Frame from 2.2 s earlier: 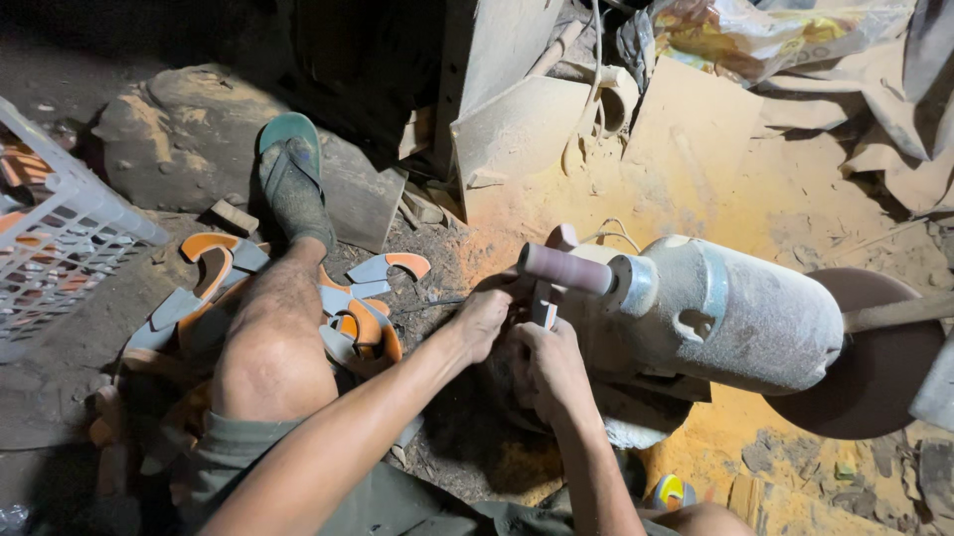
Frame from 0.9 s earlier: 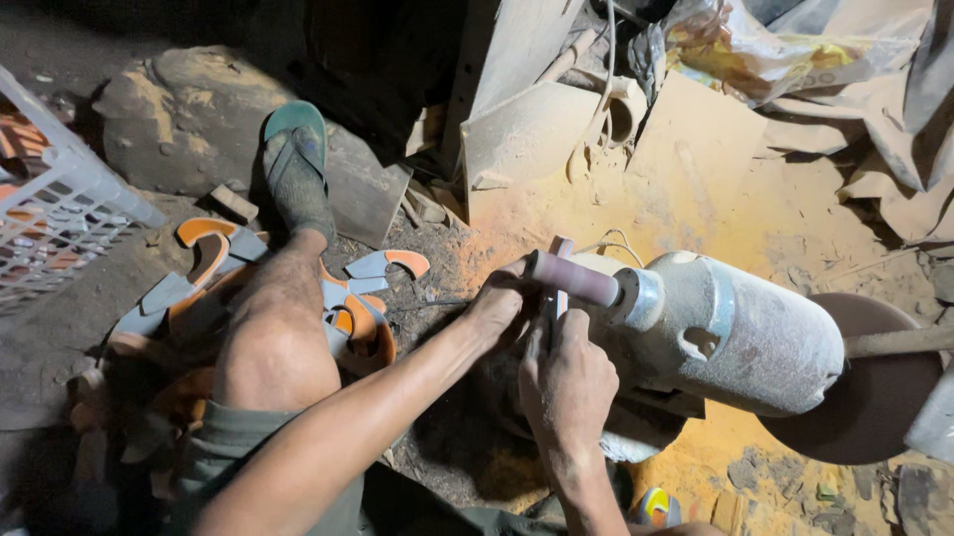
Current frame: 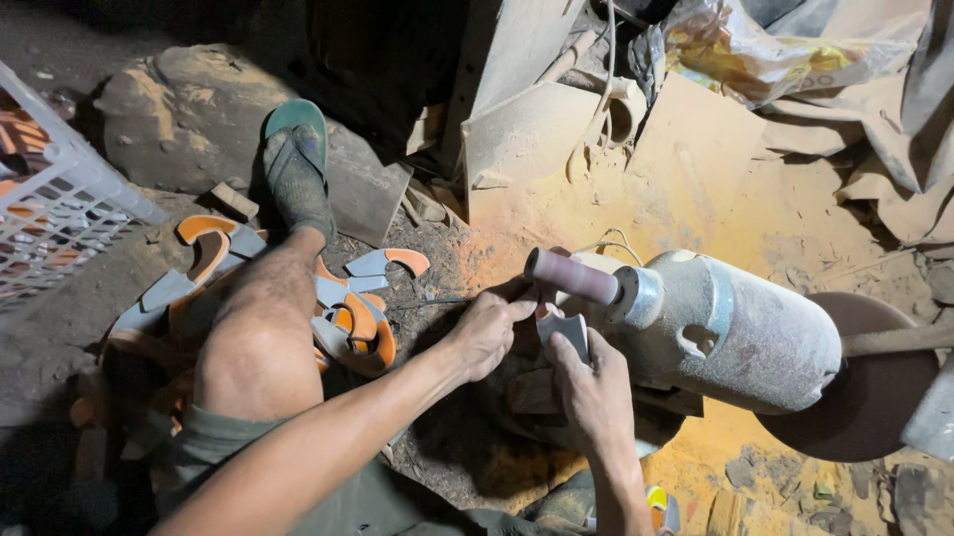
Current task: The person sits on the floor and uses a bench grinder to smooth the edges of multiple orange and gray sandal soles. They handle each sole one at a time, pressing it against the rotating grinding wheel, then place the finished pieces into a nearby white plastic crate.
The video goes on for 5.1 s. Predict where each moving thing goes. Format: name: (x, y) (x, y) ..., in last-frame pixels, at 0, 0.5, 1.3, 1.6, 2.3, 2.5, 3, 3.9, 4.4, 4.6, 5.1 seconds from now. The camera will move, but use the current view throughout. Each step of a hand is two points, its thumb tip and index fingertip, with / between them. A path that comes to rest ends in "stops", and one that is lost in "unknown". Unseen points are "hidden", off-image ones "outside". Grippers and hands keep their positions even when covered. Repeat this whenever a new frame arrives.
curved orange and gray sole piece: (553, 310) (558, 292) (553, 309) (560, 294) (549, 311) (545, 314) (526, 340) (538, 320) (529, 316) (537, 306) (549, 288)
left hand: (529, 304)/(545, 302) (541, 284)/(555, 273) (532, 301)/(549, 296) (542, 273)/(550, 273) (529, 298)/(538, 280) (528, 299)/(540, 282) (507, 327)/(505, 330) (518, 308)/(529, 307) (530, 240)/(542, 248) (543, 229)/(556, 231) (553, 211)/(571, 210)
right hand: (555, 337)/(552, 346) (553, 323)/(552, 323) (563, 344)/(555, 330) (554, 323)/(546, 325) (557, 341)/(549, 327) (556, 348)/(547, 332) (547, 378)/(538, 375) (548, 351)/(542, 351) (547, 336)/(522, 337) (550, 316)/(537, 327) (557, 305)/(544, 306)

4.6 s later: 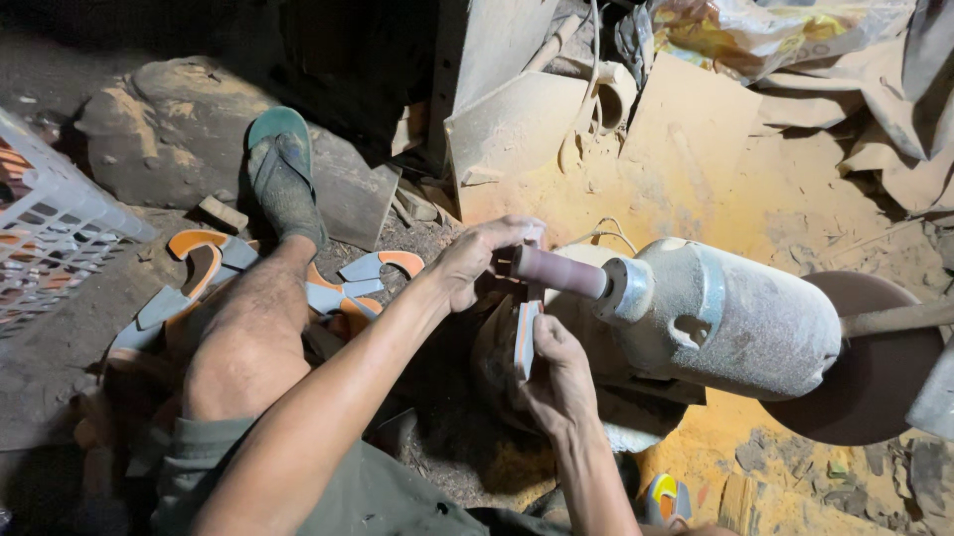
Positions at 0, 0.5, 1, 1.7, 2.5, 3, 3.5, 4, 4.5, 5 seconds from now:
curved orange and gray sole piece: (528, 305) (539, 287) (528, 321) (533, 291) (526, 317) (532, 327) (526, 310) (528, 338) (534, 297) (520, 357)
left hand: (529, 228)/(542, 230) (538, 210)/(557, 208) (534, 251)/(549, 260) (516, 215)/(532, 214) (529, 240)/(541, 250) (531, 257)/(547, 278) (532, 233)/(546, 260) (531, 275)/(547, 304) (527, 226)/(541, 226) (527, 300)/(542, 311)
right hand: (541, 315)/(530, 326) (549, 303)/(536, 305) (544, 335)/(525, 329) (552, 307)/(541, 309) (535, 331)/(520, 318) (536, 340)/(517, 332) (534, 324)/(520, 320) (535, 356)/(519, 348) (548, 307)/(527, 310) (524, 370)/(497, 360)

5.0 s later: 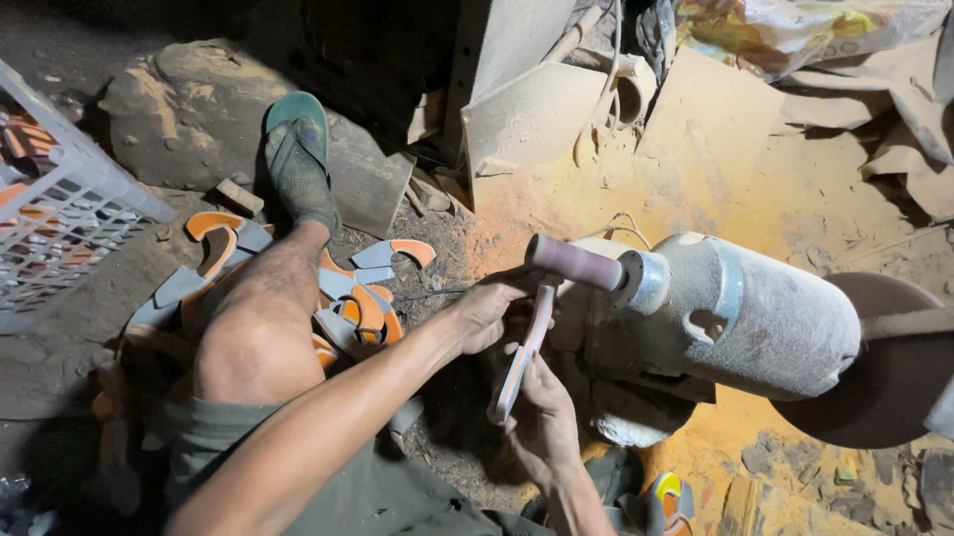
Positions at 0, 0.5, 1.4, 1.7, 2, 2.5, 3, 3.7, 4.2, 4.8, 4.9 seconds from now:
curved orange and gray sole piece: (529, 342) (530, 323) (522, 303) (554, 277) (567, 258) (569, 249) (562, 258) (553, 247) (562, 247) (510, 295) (513, 309)
left hand: (537, 285)/(552, 298) (534, 280)/(552, 278) (526, 262)/(538, 262) (528, 272)/(543, 270) (543, 258)/(557, 256) (546, 252)/(558, 241) (537, 259)/(547, 260) (541, 267)/(551, 261) (546, 270)/(556, 267) (493, 299)/(504, 287) (494, 305)/(501, 297)
right hand: (533, 355)/(506, 344) (544, 305)/(515, 322) (502, 341)/(492, 347) (512, 306)/(511, 309) (517, 295)/(516, 306) (519, 288)/(516, 311) (514, 295)/(515, 304) (542, 299)/(544, 313) (545, 300)/(542, 317) (573, 300)/(537, 304) (588, 308)/(553, 312)

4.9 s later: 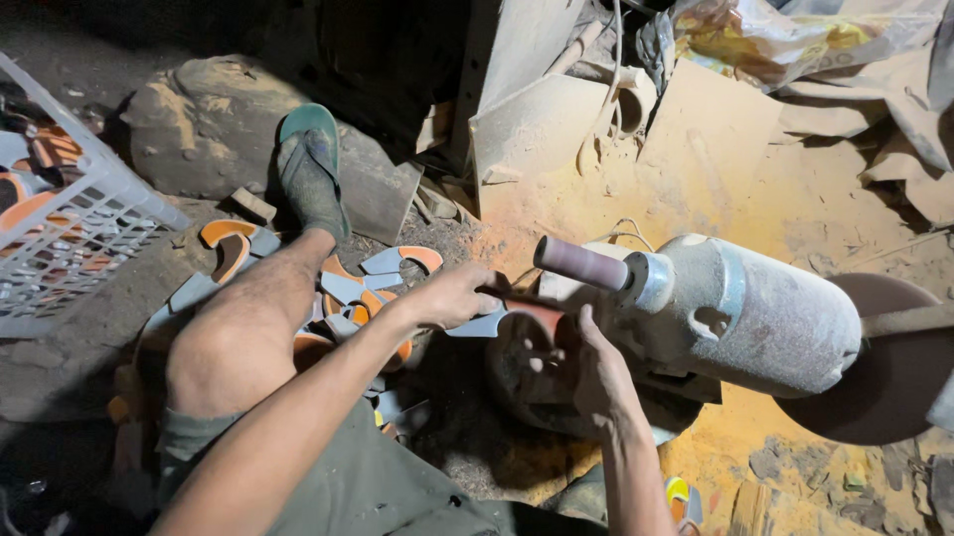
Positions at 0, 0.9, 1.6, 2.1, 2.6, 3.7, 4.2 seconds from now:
curved orange and gray sole piece: (514, 311) (553, 287) (555, 276) (544, 308) (549, 306) (547, 308) (555, 283)
left hand: (495, 307)/(502, 300) (546, 265)/(561, 247) (548, 251)/(560, 243) (545, 276)/(556, 262) (540, 290)/(553, 271) (534, 293)/(549, 272) (547, 254)/(562, 243)
right hand: (588, 308)/(554, 314) (524, 295)/(527, 313) (526, 295)/(526, 312) (515, 316)/(511, 324) (517, 317)/(516, 340) (514, 324)/(515, 348) (526, 296)/(528, 316)

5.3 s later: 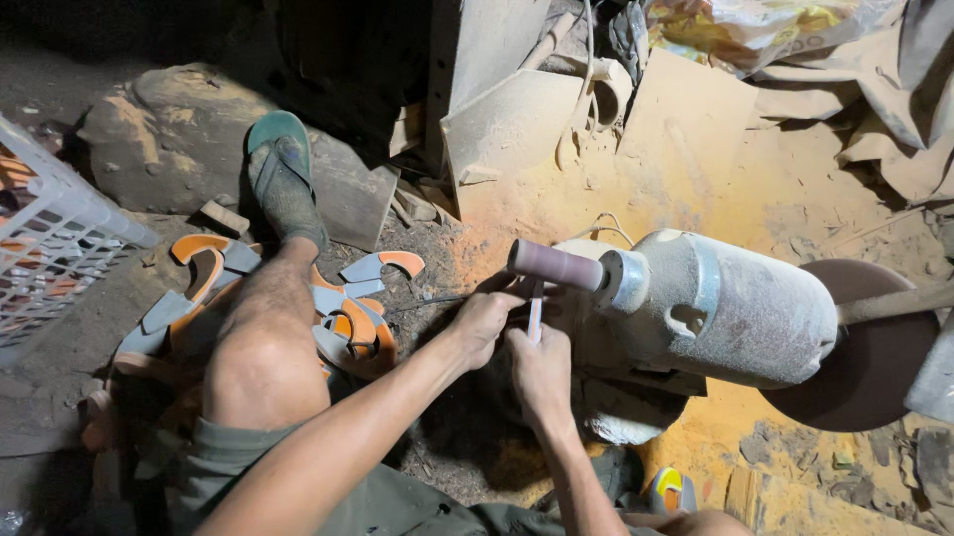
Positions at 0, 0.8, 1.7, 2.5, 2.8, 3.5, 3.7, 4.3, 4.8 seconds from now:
curved orange and gray sole piece: (535, 310) (539, 324) (532, 306) (533, 340) (532, 324) (532, 322) (529, 333) (532, 352) (536, 329)
left hand: (528, 292)/(543, 294) (531, 302)/(548, 307) (527, 273)/(534, 260) (523, 288)/(536, 296) (524, 256)/(544, 256) (527, 252)/(544, 257) (523, 276)/(540, 277) (530, 298)/(549, 300) (532, 274)/(541, 285)
right hand: (512, 330)/(513, 351) (517, 353)/(521, 373) (509, 310)/(515, 336) (542, 308)/(527, 329) (535, 298)/(529, 315) (546, 288)/(526, 317) (538, 306)/(526, 334) (552, 325)/(532, 346) (551, 303)/(545, 314)

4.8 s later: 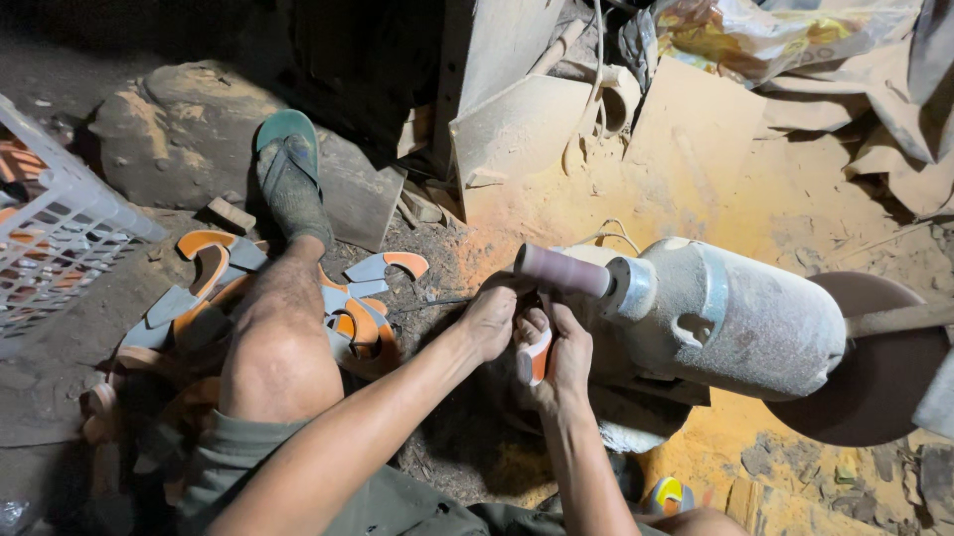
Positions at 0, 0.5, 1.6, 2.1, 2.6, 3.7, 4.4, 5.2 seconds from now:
curved orange and gray sole piece: (537, 331) (539, 316) (531, 328) (535, 313) (520, 354) hidden hidden hidden
left hand: (534, 276)/(543, 287) (533, 263)/(545, 274) (523, 266)/(539, 266) (529, 247)/(541, 248) (531, 305)/(541, 304) (434, 366)/(424, 354) (538, 301)/(554, 307) (536, 291)/(550, 289)
right hand: (553, 306)/(546, 316) (553, 298)/(545, 308) (545, 298)/(521, 320) (532, 298)/(520, 309) (522, 334)/(504, 355) (523, 480)/(529, 432) (506, 350)/(514, 339) (511, 353)/(514, 332)

